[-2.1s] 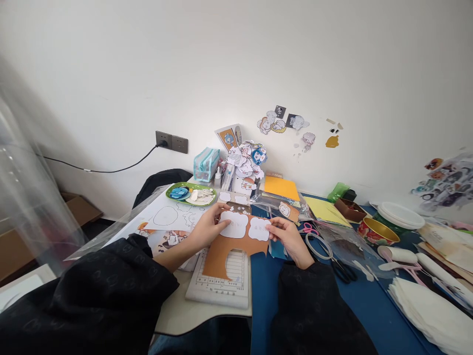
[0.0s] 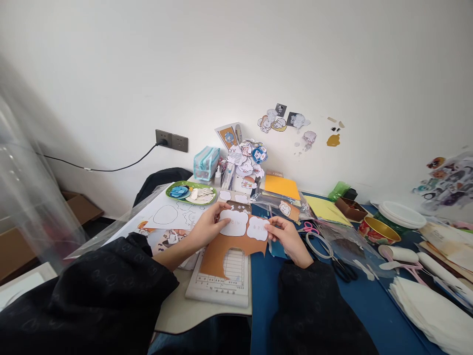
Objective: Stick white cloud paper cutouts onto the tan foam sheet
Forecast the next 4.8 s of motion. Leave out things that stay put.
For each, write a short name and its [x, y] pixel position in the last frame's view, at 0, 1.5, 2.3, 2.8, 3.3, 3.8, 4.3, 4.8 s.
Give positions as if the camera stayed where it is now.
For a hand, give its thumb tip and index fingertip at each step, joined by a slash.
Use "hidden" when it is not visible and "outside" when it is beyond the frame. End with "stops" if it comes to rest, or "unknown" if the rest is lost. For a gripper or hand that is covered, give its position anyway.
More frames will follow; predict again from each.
large tan foam sheet: [231, 243] [233, 242] [235, 239] [232, 239] [243, 244] [242, 249] [231, 252] [231, 252]
larger white cloud cutout: [234, 223] [233, 221] [234, 219] [232, 221] [229, 217] [230, 219] [230, 230] [230, 236]
left hand: [230, 218]/[231, 209] [230, 216]/[232, 209] [230, 216]/[232, 210] [226, 217]/[231, 208] [250, 248]/[255, 226] [250, 239]/[252, 219] [243, 224]/[245, 215] [242, 223]/[241, 228]
right hand: [265, 224]/[267, 226] [265, 225]/[269, 226] [265, 224]/[270, 222] [265, 221]/[266, 224] [264, 223]/[265, 225] [264, 224]/[264, 224] [261, 227]/[263, 228] [296, 212]/[293, 218]

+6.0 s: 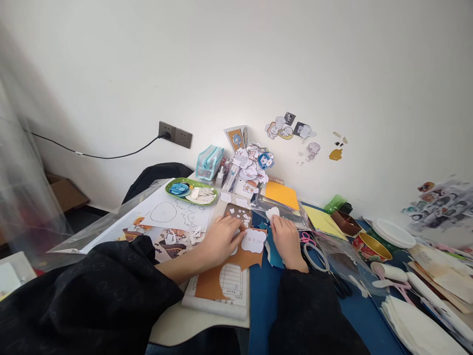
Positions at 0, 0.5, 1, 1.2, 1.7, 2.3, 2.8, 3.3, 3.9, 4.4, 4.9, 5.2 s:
large tan foam sheet: [233, 259] [234, 259] [232, 261] [227, 260] [226, 253] [227, 253] [228, 253] [229, 248] stops
larger white cloud cutout: [231, 243] [232, 242] [231, 244] [230, 241] [220, 235] [221, 236] [221, 236] [221, 237] [226, 235] stops
smaller white cloud cutout: [253, 241] [254, 241] [253, 240] [250, 225] [247, 220] [247, 218] [247, 218] [248, 219] [248, 223] stops
tan scrap with bear cutout: [273, 214] [271, 214] [287, 225] [253, 243] [251, 255] [252, 253] [253, 253] [270, 252] [288, 215] [285, 215] [292, 213] [290, 212]
left hand: [244, 231]/[243, 235] [245, 231]/[243, 235] [245, 230]/[243, 234] [241, 228]/[244, 230] [238, 214]/[235, 219] [237, 214]/[235, 219] [237, 214]/[235, 219] [238, 214]/[235, 220] [237, 219]/[236, 217] stops
right hand: [274, 223]/[270, 220] [272, 224]/[265, 221] [294, 225]/[292, 230] [266, 240]/[273, 250] [262, 248]/[274, 254] [263, 245]/[275, 254] [263, 246]/[275, 254] [280, 242]/[278, 245] [295, 219]/[298, 220] [272, 221]/[273, 216] [280, 217]/[281, 208] [283, 207]/[276, 209]

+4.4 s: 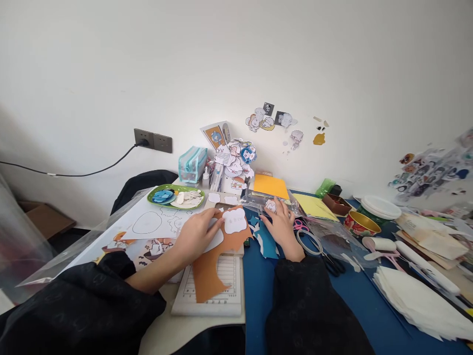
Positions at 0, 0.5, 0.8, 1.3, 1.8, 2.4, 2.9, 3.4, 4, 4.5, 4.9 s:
large tan foam sheet: [218, 249] [220, 251] [219, 251] [220, 250] [224, 245] [226, 236] [228, 235] [232, 236] [230, 244] [224, 242] [228, 246]
larger white cloud cutout: [214, 237] [214, 237] [214, 238] [214, 237] [220, 227] [225, 220] [222, 217] [223, 219] [233, 227] [227, 225] [230, 231]
smaller white cloud cutout: [234, 221] [235, 221] [236, 223] [237, 222] [246, 216] [251, 216] [252, 214] [255, 212] [236, 220] [228, 217] [232, 223]
left hand: [223, 218]/[222, 216] [223, 219]/[221, 215] [225, 220]/[222, 218] [223, 220]/[222, 217] [216, 208]/[214, 204] [224, 217]/[220, 212] [222, 215]/[220, 213] [223, 216]/[223, 213] [232, 222]/[227, 223] [224, 218]/[216, 210] [225, 222]/[220, 223]
right hand: [263, 215]/[264, 210] [270, 209]/[270, 200] [272, 200]/[265, 202] [265, 202]/[261, 199] [245, 222]/[243, 224] [252, 216]/[248, 218] [256, 213]/[253, 214] [261, 212]/[259, 215] [245, 218]/[252, 226] [251, 217]/[252, 213] [251, 218]/[253, 212]

